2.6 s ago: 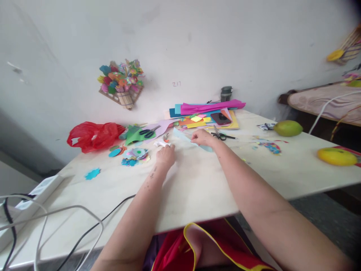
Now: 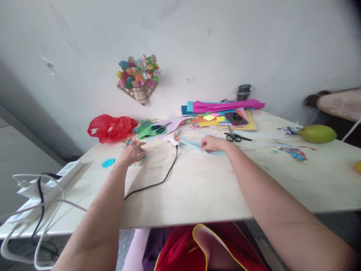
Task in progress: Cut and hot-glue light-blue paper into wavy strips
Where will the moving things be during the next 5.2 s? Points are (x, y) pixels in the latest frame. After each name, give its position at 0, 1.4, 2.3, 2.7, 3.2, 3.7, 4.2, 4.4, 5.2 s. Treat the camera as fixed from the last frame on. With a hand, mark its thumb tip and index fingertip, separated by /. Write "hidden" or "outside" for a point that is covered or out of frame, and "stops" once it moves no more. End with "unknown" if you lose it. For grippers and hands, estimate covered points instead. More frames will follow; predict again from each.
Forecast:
light-blue paper strip: (199, 148) (196, 147) (187, 149) (190, 147) (192, 146) (193, 146) (193, 146) (194, 146) (198, 146)
white hot glue gun: (173, 139) (164, 138) stops
left hand: (145, 152)/(147, 145) (164, 146)/(165, 142) (186, 151)/(185, 149) (185, 152)/(185, 152) (186, 153)/(184, 152) (187, 152)/(185, 152) (188, 150)/(185, 152) (189, 151)/(185, 152) (194, 151)/(194, 151)
right hand: (203, 150)/(201, 151) (200, 151)/(198, 152) (193, 150)/(190, 151) (198, 151)/(196, 151) (201, 152)/(201, 150) (199, 151)/(201, 151) (199, 152)/(201, 151) (203, 152)/(202, 151) (210, 151)/(208, 150)

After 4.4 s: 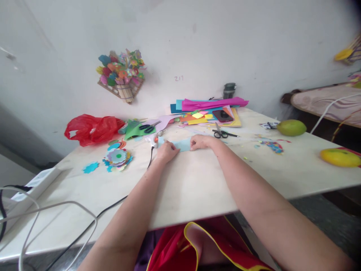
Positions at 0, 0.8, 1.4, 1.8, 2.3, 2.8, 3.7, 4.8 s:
left hand: (178, 149)/(175, 151) (183, 149)/(184, 149) (186, 148)/(184, 149) (186, 148)/(184, 146) (186, 148)/(185, 141) (192, 148)/(182, 140) (192, 148)/(181, 139) (186, 148)/(182, 140)
right hand: (192, 150)/(192, 149) (199, 149)/(197, 148) (199, 148)/(200, 147) (199, 148)/(200, 148) (200, 149)/(207, 149) (200, 149)/(207, 148) (200, 151)/(211, 147) (188, 148)/(190, 150)

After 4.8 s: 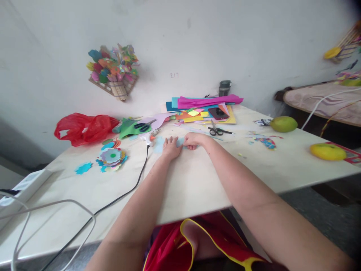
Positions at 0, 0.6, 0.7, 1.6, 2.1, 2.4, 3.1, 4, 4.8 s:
left hand: (182, 146)/(178, 138) (178, 150)/(178, 148) (178, 149)/(177, 148) (177, 148)/(175, 150) (180, 147)/(178, 139) (179, 147)/(177, 139) (179, 147)/(177, 138) (179, 147)/(177, 139) (173, 148)/(171, 148)
right hand: (183, 146)/(186, 148) (189, 144)/(191, 145) (188, 145)/(188, 145) (183, 149)/(188, 147) (184, 148)/(187, 147) (186, 148)/(188, 147) (191, 145)/(194, 145) (180, 144)/(180, 146) (180, 148)/(181, 147)

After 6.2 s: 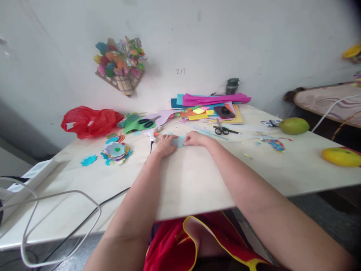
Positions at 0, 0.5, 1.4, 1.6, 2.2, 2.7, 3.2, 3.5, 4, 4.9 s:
left hand: (176, 145)/(178, 138) (181, 145)/(178, 136) (170, 141)/(169, 141) (172, 144)/(171, 144) (174, 145)/(171, 147) (173, 146)/(170, 142) (174, 145)/(172, 137) (175, 146)/(173, 136) (177, 145)/(175, 136) (182, 143)/(179, 135)
right hand: (185, 145)/(185, 144) (185, 145)/(185, 145) (182, 145)/(185, 146) (179, 145)/(185, 145) (178, 145)/(184, 144) (177, 145)/(184, 143) (176, 146)/(184, 141) (179, 146)/(185, 143) (182, 146)/(186, 144) (185, 138)/(186, 143)

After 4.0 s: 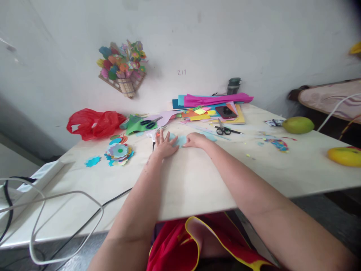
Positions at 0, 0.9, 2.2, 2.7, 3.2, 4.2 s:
left hand: (179, 146)/(176, 137) (184, 143)/(181, 136) (181, 142)/(181, 132) (182, 144)/(181, 136) (172, 143)/(173, 133) (185, 145)/(187, 146)
right hand: (183, 147)/(188, 145) (187, 139)/(187, 144) (187, 143)/(186, 145) (190, 142)/(187, 143) (196, 143)/(194, 143) (195, 145)/(193, 145)

